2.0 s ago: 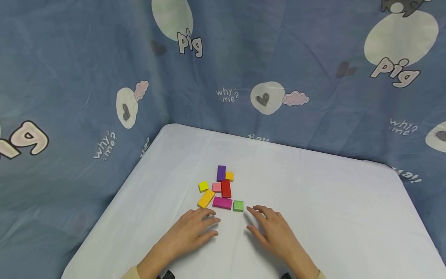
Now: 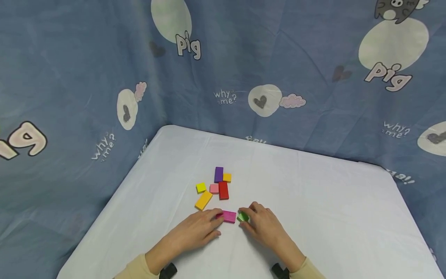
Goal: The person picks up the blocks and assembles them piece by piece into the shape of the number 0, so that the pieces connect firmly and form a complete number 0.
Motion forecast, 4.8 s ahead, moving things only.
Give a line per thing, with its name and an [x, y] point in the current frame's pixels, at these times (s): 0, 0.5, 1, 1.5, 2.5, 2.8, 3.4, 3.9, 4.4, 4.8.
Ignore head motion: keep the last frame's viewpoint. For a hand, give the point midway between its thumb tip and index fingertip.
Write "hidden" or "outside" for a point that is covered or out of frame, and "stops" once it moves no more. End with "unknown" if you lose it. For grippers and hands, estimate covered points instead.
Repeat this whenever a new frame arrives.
magenta rectangular block: [226, 216] [229, 219] [231, 220] [232, 222] [237, 226] [239, 227] [240, 229] stops
green square block: [243, 217] [248, 218] [252, 220] [253, 221] [254, 221] [255, 222] [257, 224] stops
left hand: [216, 225] [217, 224] [219, 226] [221, 228] [225, 234] [227, 235] [228, 236] stops
right hand: [233, 217] [240, 216] [246, 218] [244, 218] [245, 220] [246, 221] [248, 222] stops

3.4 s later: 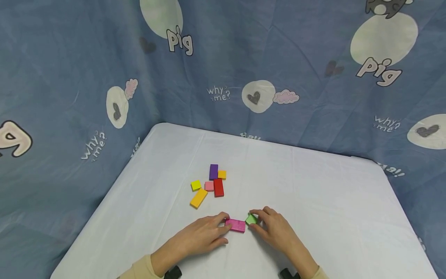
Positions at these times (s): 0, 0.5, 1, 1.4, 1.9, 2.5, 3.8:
left hand: [223, 233] [224, 235] [224, 235] [224, 235] [224, 235] [224, 235] [214, 227]
right hand: [243, 219] [243, 221] [244, 221] [244, 222] [244, 221] [244, 222] [237, 238]

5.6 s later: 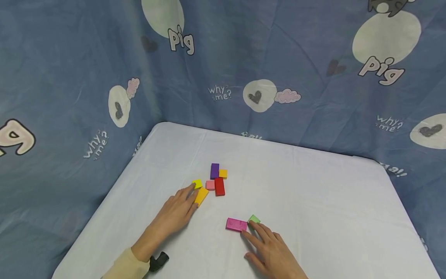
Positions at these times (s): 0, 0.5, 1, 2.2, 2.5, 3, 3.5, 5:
yellow square block: [197, 184] [197, 184] [195, 187] [190, 193] [187, 195] [187, 200] [187, 205] [204, 211]
left hand: [191, 198] [188, 195] [189, 193] [187, 194] [186, 197] [184, 202] [184, 206] [202, 211]

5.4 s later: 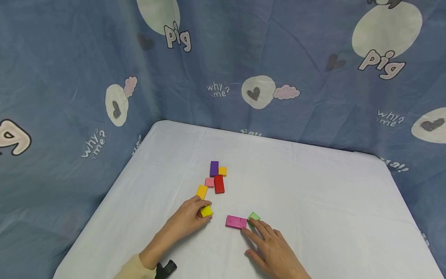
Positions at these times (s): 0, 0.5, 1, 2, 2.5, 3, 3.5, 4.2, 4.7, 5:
yellow square block: [207, 212] [214, 211] [213, 212] [216, 210] [219, 211] [221, 212] stops
left hand: [205, 211] [212, 211] [212, 212] [209, 209] [212, 210] [215, 211] [214, 210] [196, 200] stops

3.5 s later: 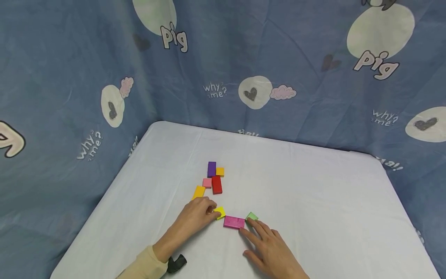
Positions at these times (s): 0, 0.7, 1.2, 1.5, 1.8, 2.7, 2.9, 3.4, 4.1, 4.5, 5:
orange-yellow rectangular block: [199, 195] [199, 195] [199, 195] [200, 196] [203, 198] [213, 196] [215, 196] [218, 197] stops
left hand: [212, 210] [194, 201] [192, 196] [195, 198] [198, 200] [208, 198] [210, 198] [212, 197] [214, 197] [213, 197] [212, 212]

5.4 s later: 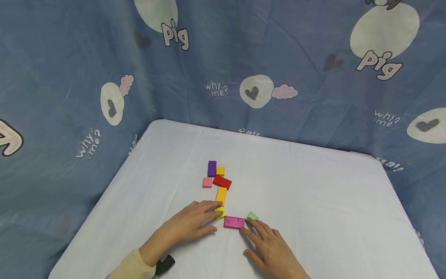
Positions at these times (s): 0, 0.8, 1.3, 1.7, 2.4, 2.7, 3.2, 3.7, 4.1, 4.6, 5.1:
red rectangular block: [222, 182] [222, 182] [222, 182] [222, 182] [222, 183] [223, 183] [231, 184] [235, 185] [238, 187] [240, 189] [239, 191]

